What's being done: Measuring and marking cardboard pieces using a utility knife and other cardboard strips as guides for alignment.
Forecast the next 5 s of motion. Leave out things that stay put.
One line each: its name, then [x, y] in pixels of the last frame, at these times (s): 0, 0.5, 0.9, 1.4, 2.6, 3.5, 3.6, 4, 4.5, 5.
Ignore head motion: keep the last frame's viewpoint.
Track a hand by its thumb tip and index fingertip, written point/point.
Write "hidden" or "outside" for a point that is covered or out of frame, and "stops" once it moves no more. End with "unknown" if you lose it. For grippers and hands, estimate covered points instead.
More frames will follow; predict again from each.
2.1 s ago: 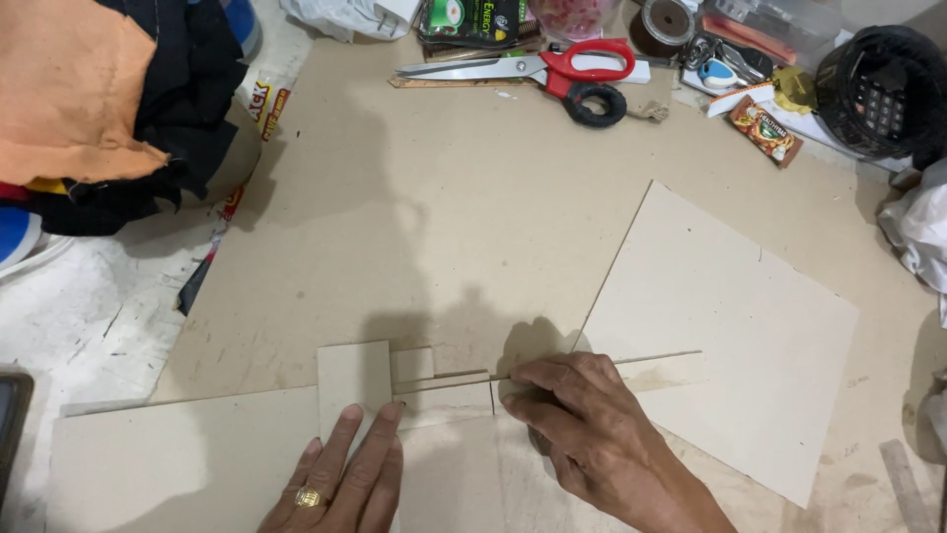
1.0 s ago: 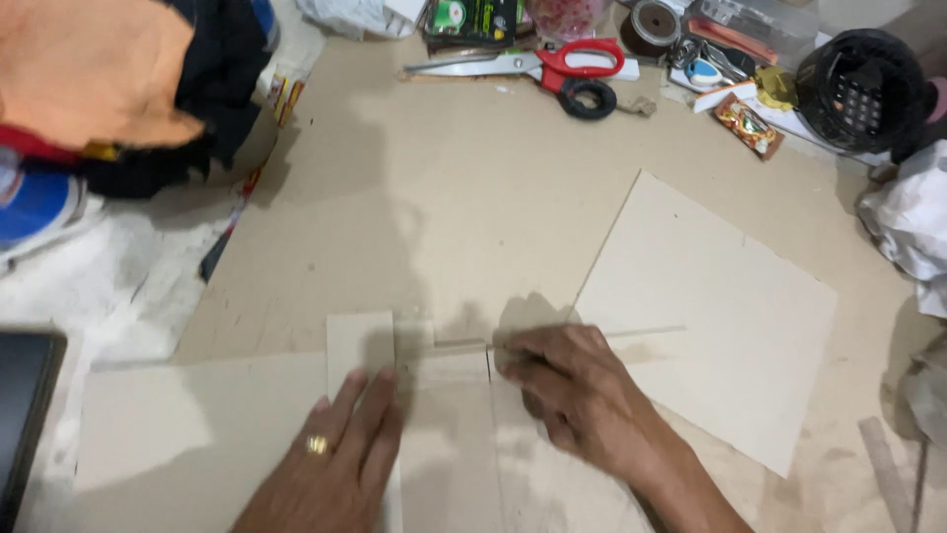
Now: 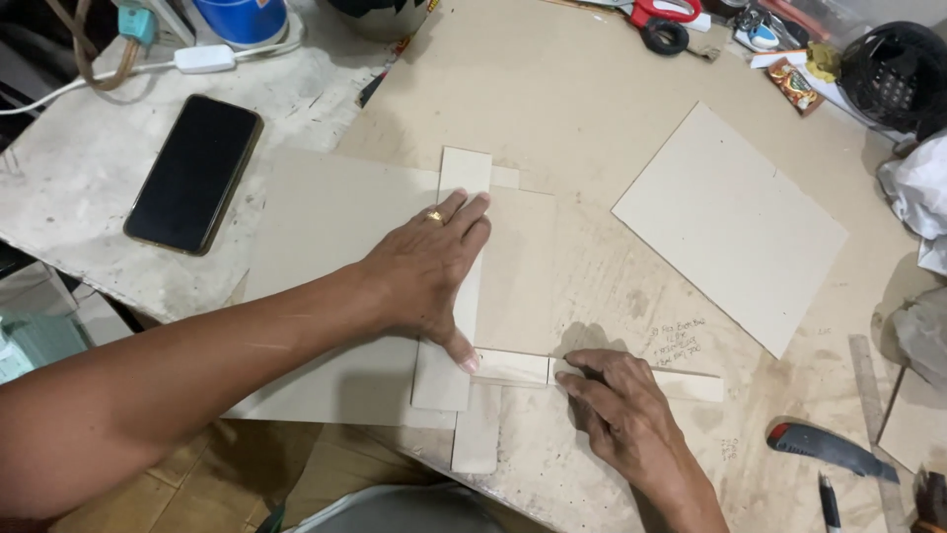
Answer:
narrow cardboard strip with black mark: [595, 376] [592, 371] [595, 371] [597, 368] [594, 368] [628, 359] stops
gray and red utility knife: [830, 449] [830, 449] [830, 449] [830, 449] [830, 449] [830, 449] [839, 434] [830, 468] [573, 402] [504, 263]
left hand: [464, 380]/[478, 241] [471, 375]/[484, 229] [467, 380]/[479, 230] [468, 377]/[485, 222] [456, 360]/[483, 219] [453, 350]/[477, 214] [462, 361]/[472, 226] [445, 359]/[468, 220] stops
right hand: [589, 402]/[561, 380] [574, 401]/[560, 377] [575, 392]/[563, 374] [589, 386]/[566, 369] [578, 391]/[559, 373] [843, 436]/[883, 456] [805, 415]/[874, 429] [844, 476]/[834, 431] [558, 430]/[595, 388] [492, 280]/[519, 231]

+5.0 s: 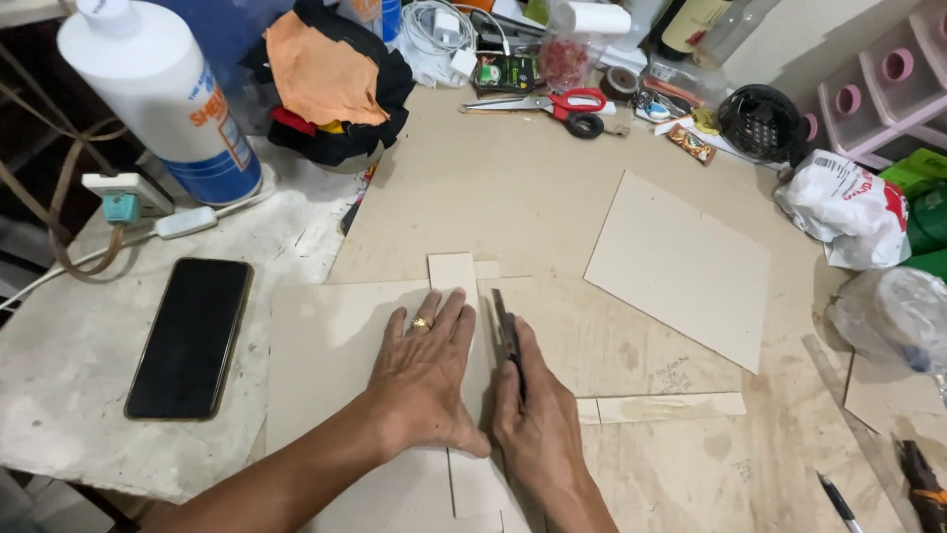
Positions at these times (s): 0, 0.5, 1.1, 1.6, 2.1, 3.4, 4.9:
gray and red utility knife: [511, 348] [494, 330] [489, 323] [515, 471] outside [493, 339] [496, 333]
right hand: [509, 370]/[520, 318] [491, 349]/[503, 303] [491, 343]/[497, 299] [515, 514]/[524, 442] outside/[540, 524] [503, 367]/[498, 331] [500, 365]/[507, 312]

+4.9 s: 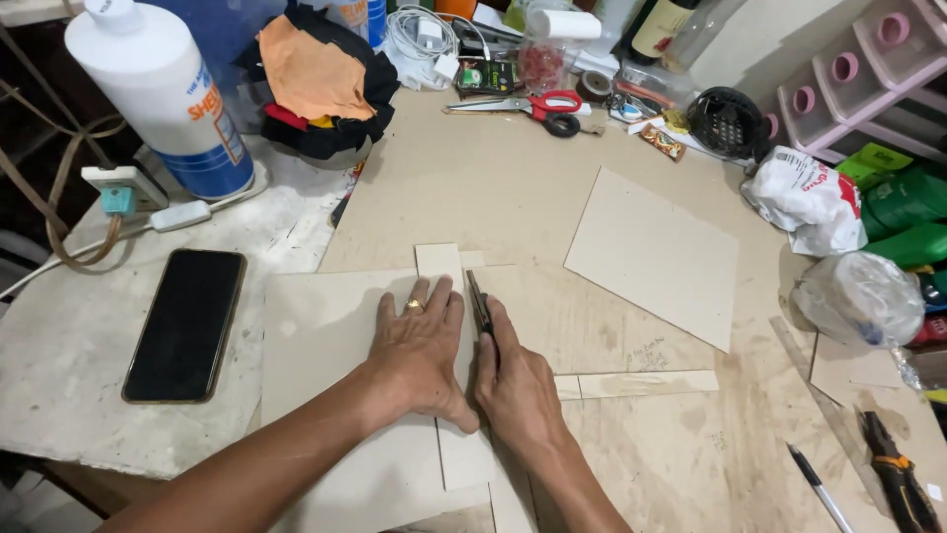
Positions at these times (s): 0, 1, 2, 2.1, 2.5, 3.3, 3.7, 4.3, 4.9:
narrow cardboard strip with black mark: [621, 385] [621, 385] [621, 385] [621, 385] [621, 385] [621, 385] [621, 385] [656, 326] [510, 484]
wide cardboard guide strip: [451, 364] [452, 360] [451, 367] [451, 365] [452, 367] [451, 360] [452, 356] [454, 376] [357, 367]
gray and red utility knife: [482, 315] [495, 410] [507, 345] [487, 317] [476, 308] [514, 485] [759, 442] [797, 475] [797, 475]
small rectangular cardboard piece: [515, 303] [515, 303] [515, 303] [515, 303] [515, 303] [515, 303] [515, 303] [524, 338] [604, 363]
large cardboard sheet: [352, 395] [352, 395] [352, 395] [352, 395] [352, 395] [352, 395] [352, 395] [352, 395] [378, 404]
left hand: [468, 434]/[458, 297] [469, 437]/[456, 307] [471, 439]/[456, 299] [467, 435]/[457, 300] [477, 439]/[456, 304] [468, 436]/[456, 302] [474, 426]/[463, 297] [539, 249]/[540, 235] [394, 364]/[381, 303]
right hand: [487, 342]/[492, 294] [499, 447]/[500, 391] [514, 382]/[516, 330] [494, 349]/[497, 300] [474, 331]/[477, 295] outside/[529, 470] [753, 475]/[781, 443] [686, 389]/[676, 361] outside/[532, 479]

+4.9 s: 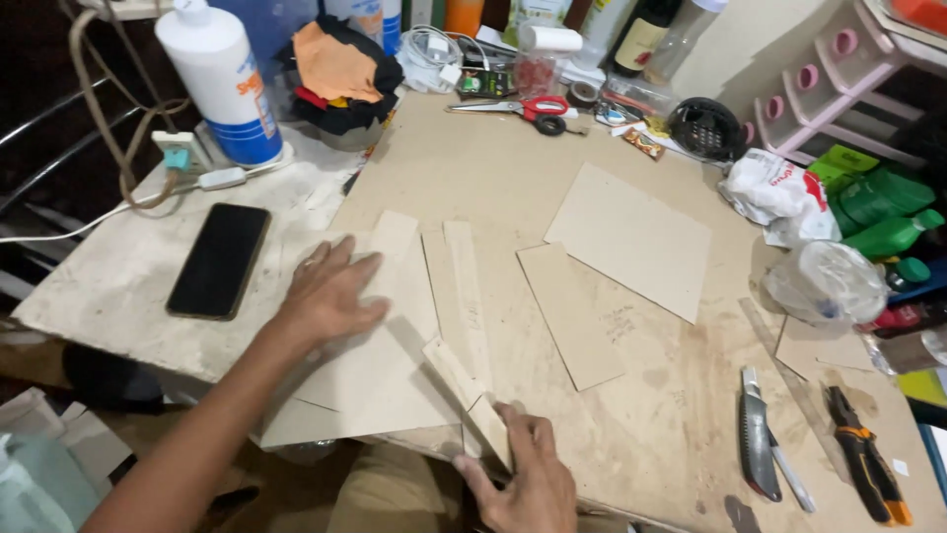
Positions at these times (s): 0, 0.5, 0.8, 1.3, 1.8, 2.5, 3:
narrow cardboard strip with black mark: [476, 403] [453, 313] [532, 371] [581, 437] [699, 383] [832, 323] [836, 335]
wide cardboard guide strip: [355, 308] [327, 290] [314, 301] stops
large cardboard sheet: [373, 352] [374, 344] [382, 341] stops
plain narrow cardboard strip: [447, 303] [485, 307] [510, 309] [491, 383] [486, 381] [462, 365] [487, 372]
left hand: [385, 302]/[379, 256] [385, 321]/[372, 276] [406, 334]/[402, 293] [469, 336]/[481, 334] [511, 412]/[520, 407] [489, 396]/[496, 395] [502, 404]/[509, 387]
right hand: [459, 458]/[496, 402] [474, 375]/[477, 317] [489, 380]/[492, 393] [546, 475]/[547, 461] [714, 496]/[688, 491] [804, 336]/[865, 323] [808, 348]/[847, 380]

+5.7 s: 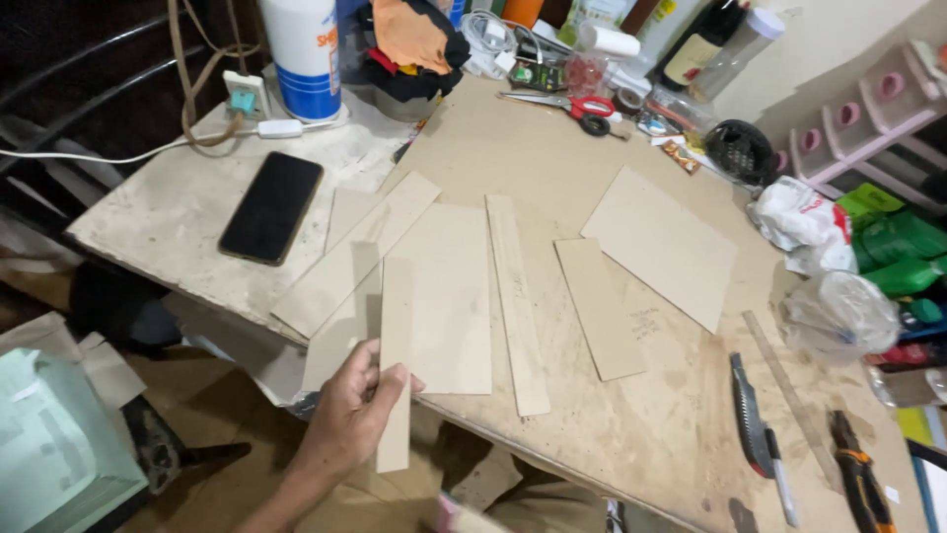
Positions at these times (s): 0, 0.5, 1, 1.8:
plain narrow cardboard strip: [395, 364] [274, 443] [62, 444] [234, 426]
left hand: [407, 368]/[409, 349] [273, 438]/[271, 423] [77, 456]/[74, 458] [241, 440]/[244, 422]

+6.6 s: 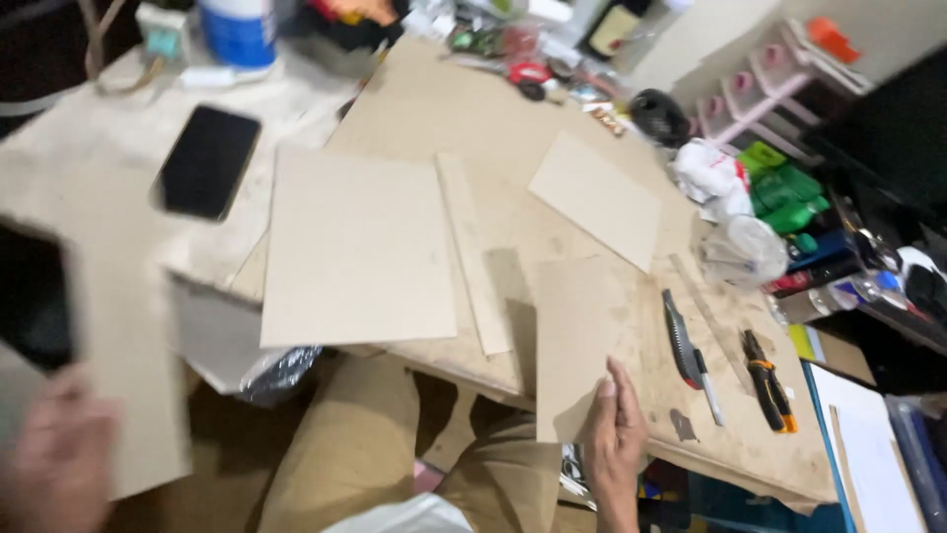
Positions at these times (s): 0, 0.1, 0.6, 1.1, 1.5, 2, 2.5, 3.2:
wide cardboard guide strip: [126, 333] [227, 303] [455, 286] stops
small rectangular cardboard piece: [577, 348] [584, 357] [510, 333] [254, 439] outside outside outside outside
left hand: [101, 404]/[110, 377] [196, 371]/[192, 338] [431, 379]/[388, 297] outside [121, 524]/[119, 509] outside outside outside
right hand: [608, 386]/[613, 359] [616, 392]/[616, 364] [540, 385]/[556, 352] [297, 464]/[301, 448] [178, 526]/[164, 518] [300, 463]/[301, 432] [335, 454]/[340, 431] [348, 435]/[345, 422]

